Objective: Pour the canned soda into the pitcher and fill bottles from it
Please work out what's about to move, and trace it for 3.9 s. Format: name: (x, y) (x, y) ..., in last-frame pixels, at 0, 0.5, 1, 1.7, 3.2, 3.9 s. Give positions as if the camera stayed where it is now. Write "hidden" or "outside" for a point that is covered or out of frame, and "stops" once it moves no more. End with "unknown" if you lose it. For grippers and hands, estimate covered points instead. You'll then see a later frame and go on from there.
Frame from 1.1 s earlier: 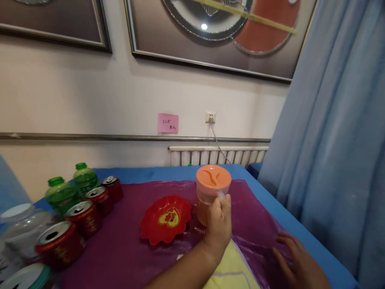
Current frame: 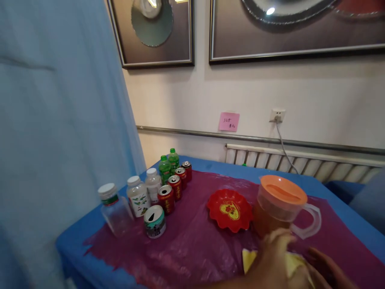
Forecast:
red scalloped plastic plate: (229, 210) (229, 210) (229, 210) (227, 205) (222, 204) (222, 204)

